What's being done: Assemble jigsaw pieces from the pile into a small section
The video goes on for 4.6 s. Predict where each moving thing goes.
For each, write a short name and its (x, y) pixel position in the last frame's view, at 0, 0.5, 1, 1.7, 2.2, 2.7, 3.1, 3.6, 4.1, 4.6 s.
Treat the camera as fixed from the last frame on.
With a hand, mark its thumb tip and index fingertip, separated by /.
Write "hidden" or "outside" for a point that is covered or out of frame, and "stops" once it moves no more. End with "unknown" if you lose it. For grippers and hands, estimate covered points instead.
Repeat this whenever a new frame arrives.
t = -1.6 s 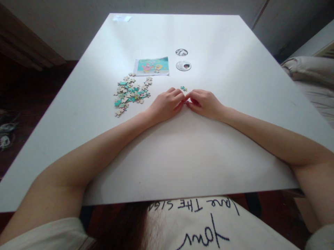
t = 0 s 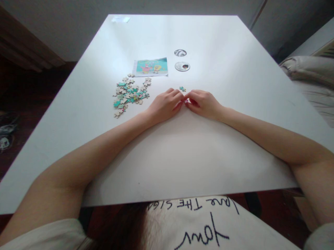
left hand: (182, 103)/(182, 102) (183, 103)/(188, 98) (183, 104)/(186, 104) (170, 95)/(171, 89) (171, 95)/(168, 88) (166, 93)/(165, 87) (160, 93)/(166, 94) (159, 94)/(163, 94) (157, 93)/(163, 93) (168, 93)/(175, 94)
right hand: (188, 103)/(184, 102) (189, 99)/(186, 99) (185, 104)/(179, 96) (187, 101)/(180, 103) stops

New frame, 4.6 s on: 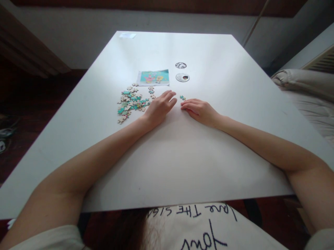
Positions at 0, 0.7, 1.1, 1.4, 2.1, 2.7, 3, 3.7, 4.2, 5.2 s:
left hand: (170, 102)/(175, 103) (175, 107)/(182, 108) (174, 106)/(180, 108) (174, 106)/(178, 108) (173, 105)/(181, 109) (176, 106)/(185, 109) (176, 107)/(184, 109) (173, 107)/(181, 108) (173, 108)/(180, 108) (180, 111)/(177, 108)

